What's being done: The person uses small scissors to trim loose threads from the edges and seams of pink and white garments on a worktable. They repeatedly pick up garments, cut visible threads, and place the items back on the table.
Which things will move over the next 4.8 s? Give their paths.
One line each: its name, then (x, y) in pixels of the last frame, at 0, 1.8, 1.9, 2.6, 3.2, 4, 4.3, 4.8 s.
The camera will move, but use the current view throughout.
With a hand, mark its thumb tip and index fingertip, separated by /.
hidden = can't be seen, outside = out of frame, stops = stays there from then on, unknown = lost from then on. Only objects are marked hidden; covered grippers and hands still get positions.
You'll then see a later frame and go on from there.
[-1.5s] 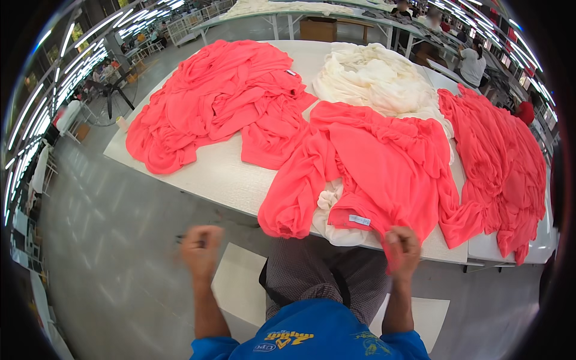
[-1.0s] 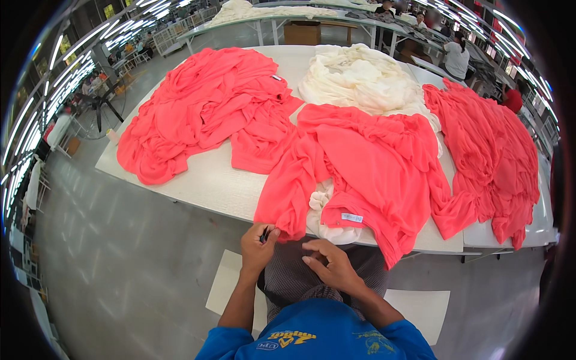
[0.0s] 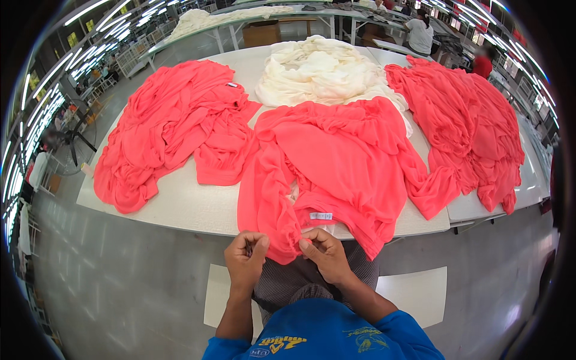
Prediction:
small black scissors: (249, 247) (295, 262) (291, 263) (289, 274) (298, 260) stops
left hand: (266, 239)/(267, 242) (313, 255)/(306, 255) (308, 254)/(303, 257) (310, 279)/(304, 262) (312, 265)/(306, 249) stops
right hand: (302, 244)/(299, 241) (316, 243)/(311, 240) (313, 247)/(310, 240) (310, 247)/(316, 239) (308, 251)/(314, 244) stops

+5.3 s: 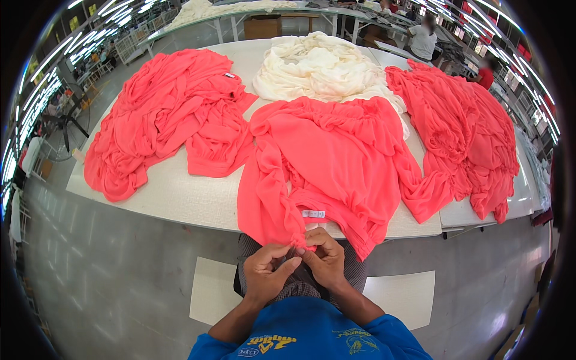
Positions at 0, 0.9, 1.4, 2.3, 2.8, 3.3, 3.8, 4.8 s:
small black scissors: (286, 258) (286, 261) (287, 260) (286, 260) (286, 264) (287, 265) (286, 265) (284, 273)
left hand: (296, 260)/(292, 250) (299, 263)/(293, 253) (300, 263)/(295, 252) (295, 264)/(292, 253) (298, 267)/(292, 253) (298, 270)/(294, 257) (297, 267)/(294, 256) (289, 280)/(295, 260)
right hand: (299, 252)/(301, 244) (301, 252)/(302, 245) (301, 251)/(302, 244) (300, 252)/(303, 245) (308, 244)/(305, 244) (307, 248)/(304, 246) (307, 248)/(304, 248) (311, 253)/(305, 252)

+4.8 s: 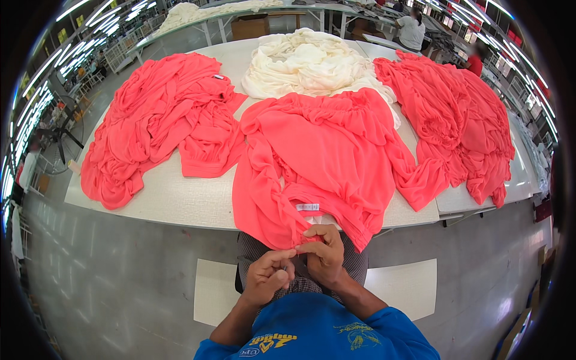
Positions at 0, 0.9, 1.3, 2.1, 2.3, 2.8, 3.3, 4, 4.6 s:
small black scissors: (282, 267) (275, 238) (273, 231) (265, 229) (268, 238) (236, 241) (175, 188) (176, 195) (178, 195)
left hand: (286, 275)/(292, 254) (295, 232)/(292, 233) (290, 225)/(288, 226) (286, 225)/(281, 224) (288, 233)/(284, 232) (253, 233)/(249, 234) (184, 177)/(184, 180) (184, 183)/(184, 186) (185, 183)/(186, 186)
right hand: (307, 247)/(301, 246) (304, 235)/(306, 226) (309, 231)/(306, 225) (323, 223)/(310, 211) (311, 242)/(303, 231) (313, 223)/(316, 212) (327, 189)/(325, 185) (382, 188)/(375, 175) (357, 221)/(359, 219)

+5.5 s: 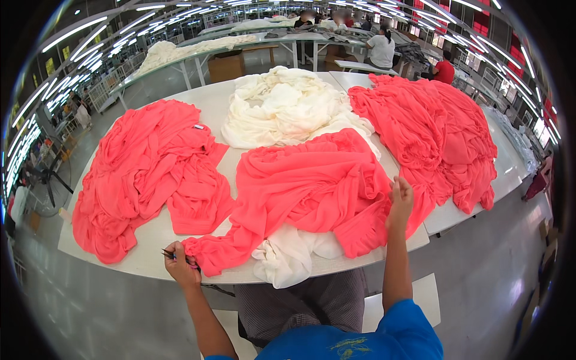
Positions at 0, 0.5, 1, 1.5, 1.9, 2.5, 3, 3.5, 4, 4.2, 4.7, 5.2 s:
pink long-sleeved garment: (306, 189) (320, 191) (323, 190) (323, 189) (321, 190) (328, 195) (325, 197) (332, 199) (333, 199) (333, 201) (328, 201) (322, 205)
small black scissors: (172, 256) (171, 253) (169, 252) (170, 252) (171, 251) (170, 252) (173, 248) (245, 203) (340, 254) (323, 241) (290, 233) (288, 264)
left hand: (178, 243)/(179, 245) (176, 241)/(176, 243) (174, 240)/(175, 243) (175, 239)/(176, 243) (176, 239)/(177, 242) (176, 240)/(177, 243) (179, 238)/(180, 241) (256, 193)/(255, 190) (346, 248)/(346, 241) (336, 240)/(333, 239) (308, 233)/(304, 230) (305, 265)/(305, 262)
right hand: (399, 184)/(398, 180) (348, 257)/(370, 230) (363, 250)/(365, 247) (371, 232)/(378, 224) (369, 219)/(370, 212) (391, 237)/(389, 226) (391, 231)/(388, 223) (392, 231)/(389, 223) (394, 239)/(394, 230) (376, 268)/(391, 254) (379, 256)/(380, 244) (352, 251)/(350, 240)

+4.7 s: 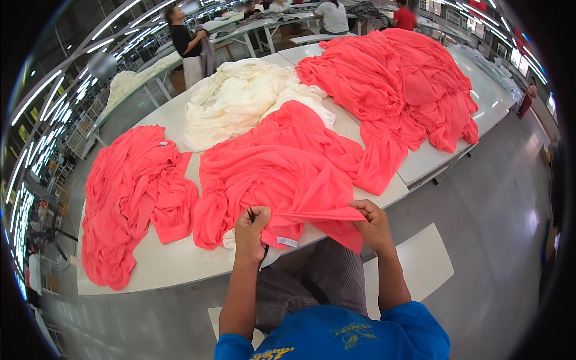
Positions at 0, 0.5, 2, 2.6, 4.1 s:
pink long-sleeved garment: (279, 175) (271, 181) (266, 176) (265, 180) (273, 184)
small black scissors: (251, 215) (254, 245) (250, 240) (250, 241) (208, 229)
left hand: (267, 211)/(264, 210) (270, 243)/(271, 240) (263, 238)/(268, 236) (263, 239)/(267, 237) (215, 219)/(208, 219)
right hand: (352, 218)/(349, 206) (313, 219)/(310, 208) (284, 188)/(283, 187) (303, 166)/(305, 170) (287, 131)/(288, 123)

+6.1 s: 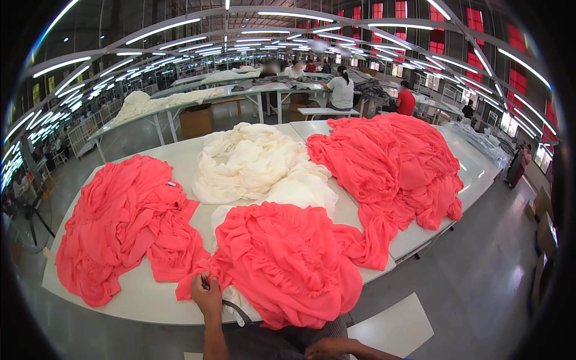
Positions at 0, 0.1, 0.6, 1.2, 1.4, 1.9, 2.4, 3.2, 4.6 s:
pink long-sleeved garment: (284, 261) (283, 261) (283, 261) (282, 260) (280, 259) (279, 259) (270, 262) (274, 263) (307, 330)
small black scissors: (205, 283) (205, 283) (207, 282) (210, 281) (210, 281) (214, 280) (203, 284) (206, 284) (192, 286)
left hand: (213, 279)/(209, 275) (213, 280)/(208, 276) (214, 280)/(210, 276) (218, 280)/(213, 276) (218, 279)/(213, 276) (220, 278)/(214, 274) (208, 282)/(206, 282) (209, 277)/(207, 281) (200, 280)/(198, 279)
right hand: (310, 359)/(306, 358) outside/(303, 359) outside (318, 358)/(316, 358) (322, 358)/(323, 358) (311, 356)/(310, 356) (292, 268)/(289, 263) (279, 209)/(282, 203) (307, 337)/(305, 325)

